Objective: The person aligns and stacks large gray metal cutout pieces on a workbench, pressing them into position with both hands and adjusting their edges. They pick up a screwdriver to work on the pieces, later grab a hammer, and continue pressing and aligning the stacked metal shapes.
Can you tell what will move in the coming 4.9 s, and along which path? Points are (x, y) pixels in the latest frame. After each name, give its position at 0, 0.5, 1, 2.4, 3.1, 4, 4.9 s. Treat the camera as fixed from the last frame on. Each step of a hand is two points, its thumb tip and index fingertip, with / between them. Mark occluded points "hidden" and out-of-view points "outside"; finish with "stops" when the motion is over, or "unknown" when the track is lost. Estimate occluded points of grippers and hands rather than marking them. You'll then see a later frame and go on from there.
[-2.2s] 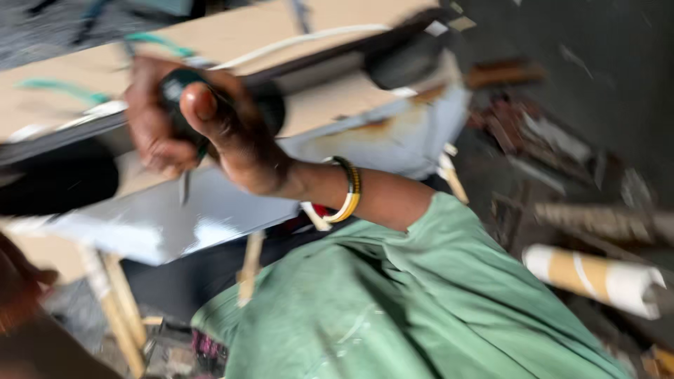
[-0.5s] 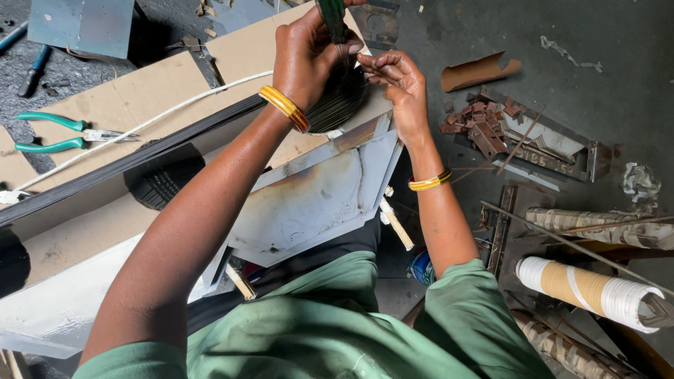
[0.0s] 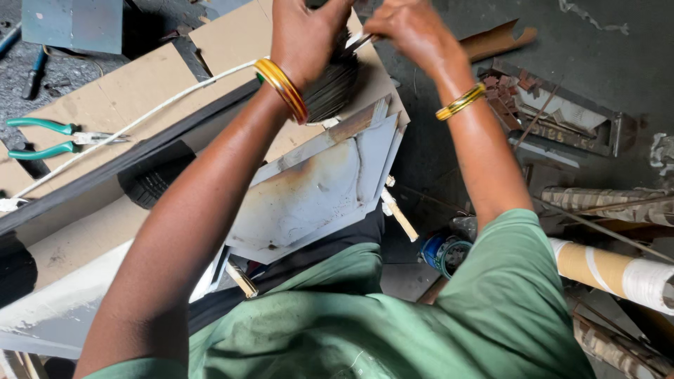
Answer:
green-handled screwdriver: (330, 29) (340, 55) (311, 96) hidden (286, 142) stops
bunch of notched gray metal sheets with rust stain: (237, 216) (237, 216) (237, 216) (246, 173) (265, 185) (268, 185) (230, 217)
left hand: outside/(350, 9) (371, 30)/(358, 51) (331, 101)/(299, 72) (165, 319)/(73, 228) (197, 293)/(143, 216) (197, 294)/(143, 216) (191, 303)/(147, 225)

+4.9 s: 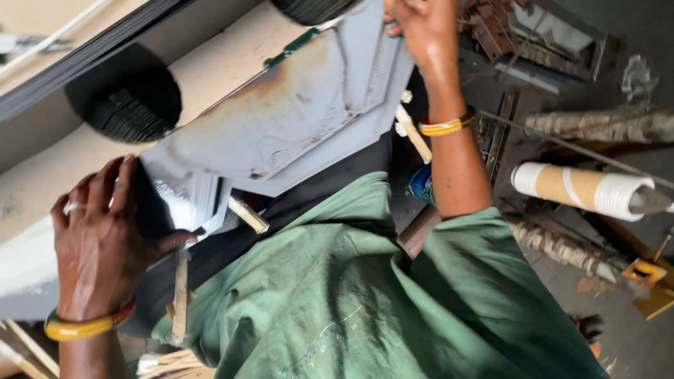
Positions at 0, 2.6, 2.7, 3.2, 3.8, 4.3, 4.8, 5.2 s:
bunch of notched gray metal sheets with rust stain: (211, 158) (213, 154) (213, 153) (214, 152) (212, 145) (206, 144) stops
right hand: (396, 1)/outside outside outside (376, 11)/outside (385, 13)/outside (378, 36)/(380, 15) (376, 39)/(384, 25) (384, 32)/(382, 2)

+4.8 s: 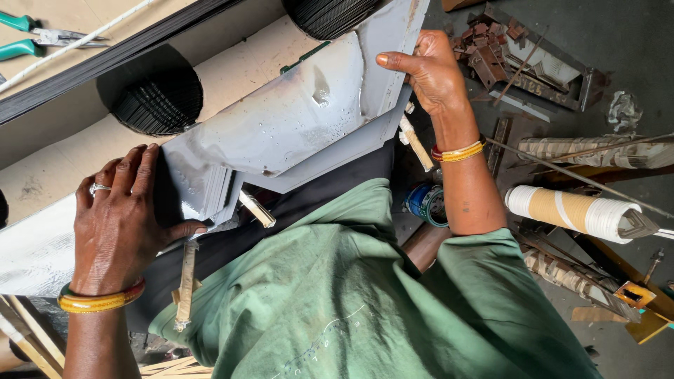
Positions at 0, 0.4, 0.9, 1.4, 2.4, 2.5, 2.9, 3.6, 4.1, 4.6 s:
bunch of notched gray metal sheets with rust stain: (223, 144) (219, 146) (214, 141) (216, 144) (212, 141) (207, 135) (219, 165) (207, 172) (214, 158) (220, 153)
left hand: (206, 234)/(149, 145) (205, 231)/(145, 144) (203, 225)/(138, 141) (202, 229)/(137, 139) (164, 167)/(119, 145) (154, 167)/(110, 149) (131, 205)/(127, 197) (148, 202)/(144, 188) (168, 186)/(140, 174) (181, 182)/(151, 158)
right hand: (382, 59)/(389, 48) (390, 53)/(390, 28) (409, 38)/(428, 28) (400, 42)/(408, 25) (431, 35)/(434, 3) (432, 31)/(436, 4) (457, 49)/(463, 14) (278, 134)/(296, 113) (280, 127)/(294, 91) (276, 127)/(278, 97)

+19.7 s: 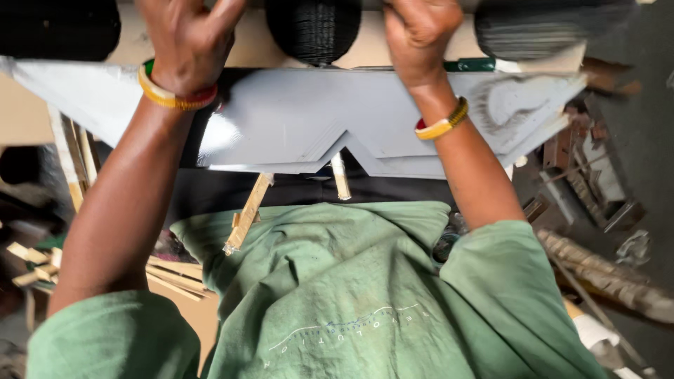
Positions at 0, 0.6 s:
right hand: outside (355, 8)/outside

